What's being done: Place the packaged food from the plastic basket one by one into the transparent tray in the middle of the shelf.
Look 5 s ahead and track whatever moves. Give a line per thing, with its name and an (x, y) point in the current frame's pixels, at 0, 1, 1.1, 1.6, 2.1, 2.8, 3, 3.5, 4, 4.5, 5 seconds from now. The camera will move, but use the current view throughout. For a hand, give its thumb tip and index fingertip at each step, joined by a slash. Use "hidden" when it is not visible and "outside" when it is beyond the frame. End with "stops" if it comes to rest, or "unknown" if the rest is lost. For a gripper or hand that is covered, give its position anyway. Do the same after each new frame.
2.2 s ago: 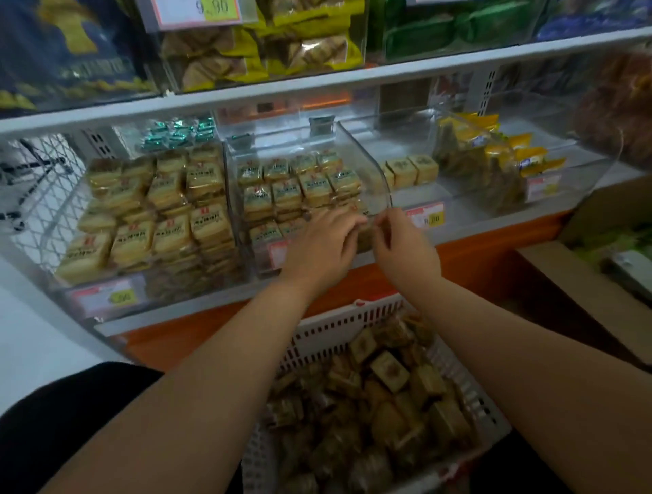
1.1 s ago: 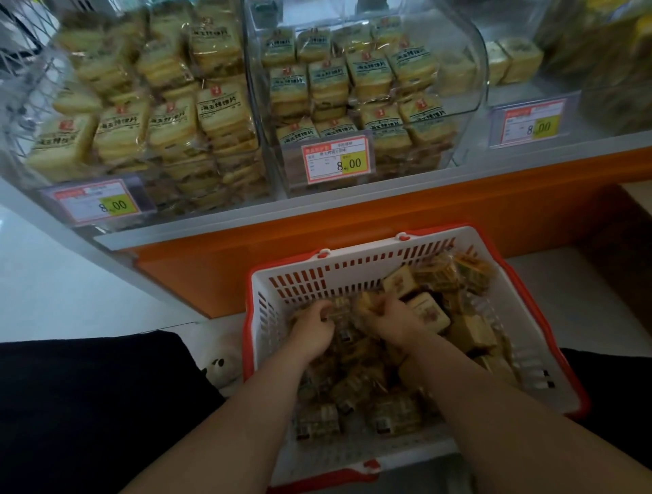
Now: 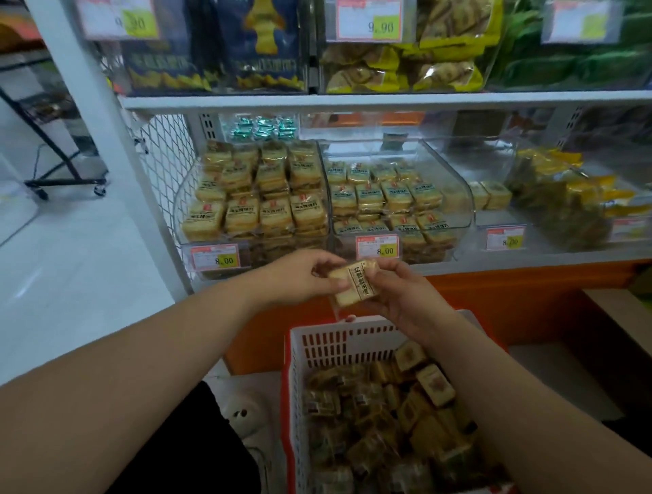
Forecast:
wrapped yellow cracker pack: (354, 283) (212, 149) (211, 157) (220, 152) stops
green-label cracker pack: hidden hidden hidden hidden hidden hidden hidden (365, 401) (351, 378) (353, 330) (368, 224)
left hand: (351, 284)/(350, 263) (189, 146)/(189, 118) (203, 166)/(213, 145) (212, 178)/(218, 161) (218, 188)/(221, 160) (240, 185)/(251, 165) (302, 255)/(314, 249) (339, 405)/(344, 413) (344, 383)/(338, 364) (337, 326)/(333, 305) (337, 200)/(346, 190)
right hand: (365, 271)/(364, 267) (209, 150)/(219, 147) (202, 154)/(212, 155) (229, 188)/(227, 172) (243, 184)/(243, 166) (299, 221)/(293, 212) (355, 285)/(352, 289) (369, 440)/(371, 414) (371, 390)/(358, 367) (359, 336)/(362, 307) (373, 228)/(384, 220)

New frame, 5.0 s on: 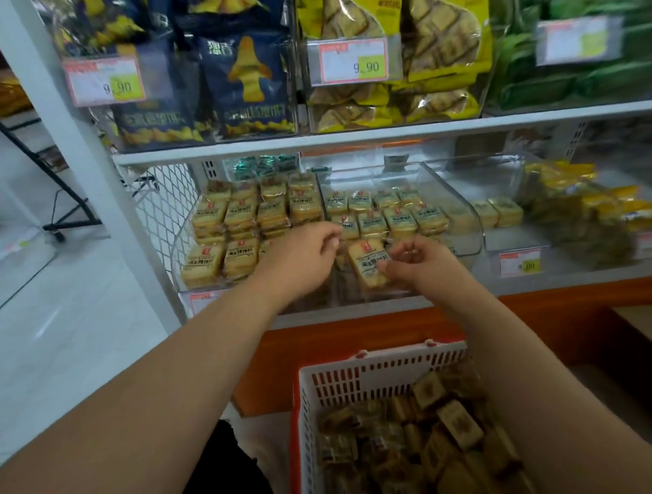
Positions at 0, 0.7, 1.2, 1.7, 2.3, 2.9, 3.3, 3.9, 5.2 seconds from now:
green-label cracker pack: (369, 262) (347, 251) stops
green-label cracker pack: hidden hidden hidden (391, 453) (380, 429) (417, 274) (405, 228) (387, 248) (381, 251)
left hand: (334, 238)/(344, 225) (339, 280)/(339, 254) (366, 317)/(371, 291) (381, 463)/(387, 469) (393, 448)/(390, 425) (392, 261)/(395, 264) (364, 246)/(374, 232) (350, 248)/(356, 244) (352, 251)/(362, 245)
right hand: (375, 265)/(386, 255) (355, 257)/(352, 243) (409, 267)/(408, 259) (410, 460)/(412, 445) (388, 442)/(389, 423) (427, 283)/(421, 279) (412, 234)/(423, 225) (396, 247)/(397, 236) (391, 249)/(389, 247)

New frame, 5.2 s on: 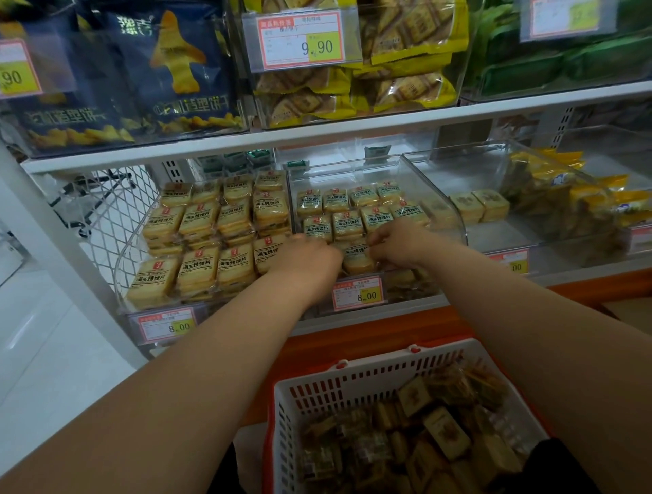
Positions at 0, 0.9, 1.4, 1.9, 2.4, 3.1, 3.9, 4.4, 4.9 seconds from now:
green-label cracker pack: hidden hidden hidden outside (372, 436) (409, 299) (388, 250) stops
left hand: (322, 258)/(335, 249) (385, 331)/(390, 300) outside (362, 468)/outside (364, 444)/(366, 404) (397, 259)/(389, 236) (379, 262)/(362, 237) (400, 276)/(385, 236) (403, 336)/(402, 323)
right hand: (366, 253)/(364, 250) (396, 254)/(394, 242) outside/(400, 491) outside (412, 408)/(407, 378) (409, 289)/(421, 279) (396, 242)/(403, 241) (405, 247)/(402, 251) (428, 327)/(424, 316)

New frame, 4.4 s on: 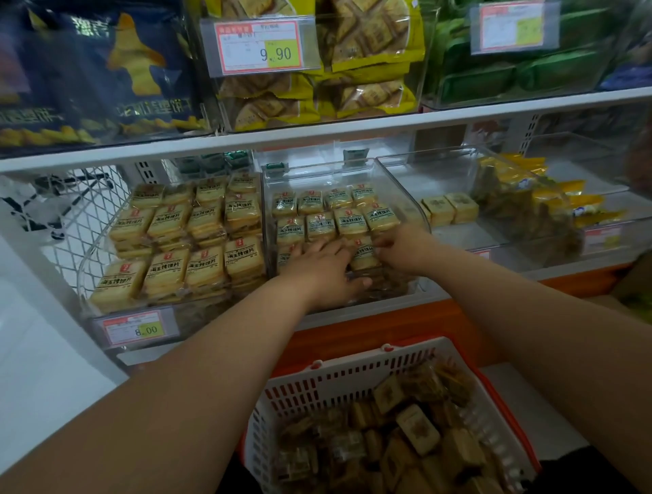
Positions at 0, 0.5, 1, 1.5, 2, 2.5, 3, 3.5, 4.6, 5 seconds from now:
green-label cracker pack: hidden hidden hidden (344, 487) (361, 416) (374, 344) (384, 202) (401, 243) (396, 241) (394, 241)
left hand: (369, 276)/(356, 238) (369, 334)/(370, 322) (356, 487)/(356, 489) (340, 454)/(346, 470) (352, 429)/(351, 396) (368, 326)/(377, 288) (379, 200)/(374, 181) (401, 227)/(392, 223) (360, 245)/(357, 231) (360, 276)/(333, 238)
right hand: (374, 248)/(372, 252) (394, 326)/(390, 315) outside (395, 489)/(389, 472) (389, 400)/(376, 379) (379, 318)/(367, 283) (401, 205)/(410, 201) (425, 222)/(421, 216) (387, 244)/(388, 238) (369, 254)/(372, 246)

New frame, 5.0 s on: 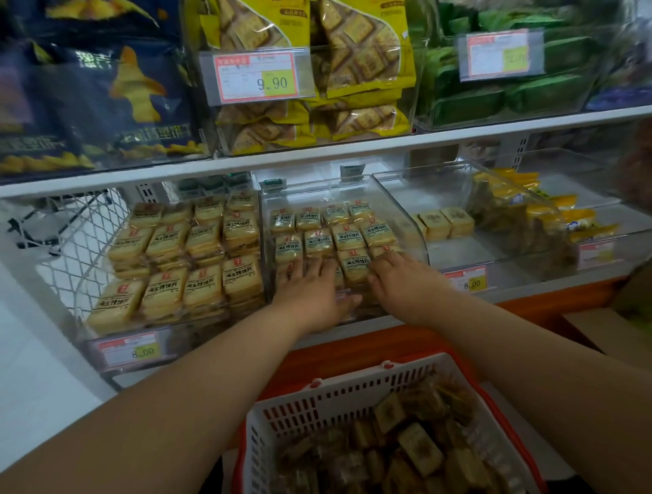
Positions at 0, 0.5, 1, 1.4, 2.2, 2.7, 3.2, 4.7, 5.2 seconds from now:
green-label cracker pack: hidden hidden hidden hidden hidden outside (339, 463) (291, 224) (284, 215)
left hand: (359, 293)/(332, 255) (362, 310)/(325, 257) (340, 279)/(336, 259) (334, 263)/(321, 255) outside (322, 487)/outside (323, 468)/(315, 422) (280, 236)/(278, 229) (270, 249)/(263, 231)
right hand: (368, 272)/(371, 263) (356, 289)/(358, 269) (350, 269)/(343, 256) (348, 275)/(341, 256) outside outside/(339, 486) (345, 459)/(344, 423) (287, 251)/(299, 215) (283, 221)/(295, 220)

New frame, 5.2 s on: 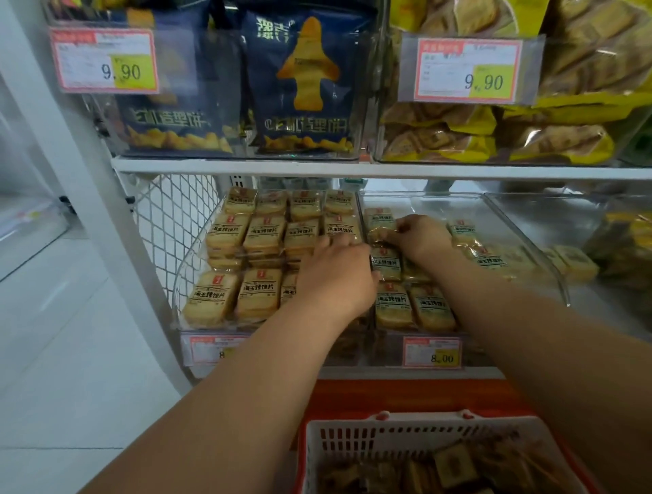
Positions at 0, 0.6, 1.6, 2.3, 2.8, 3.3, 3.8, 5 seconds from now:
green-label cracker pack: hidden hidden hidden outside outside (469, 353) (421, 225) (432, 247)
left hand: (378, 267)/(367, 242) (386, 276)/(369, 246) outside outside (434, 481)/(425, 442) (433, 309)/(433, 291) (388, 276)/(387, 244) (433, 408)/(443, 398)
right hand: (379, 231)/(390, 232) (388, 234)/(406, 225) outside outside outside/(445, 481) (461, 373)/(467, 325) (426, 233)/(429, 228) (488, 389)/(484, 392)

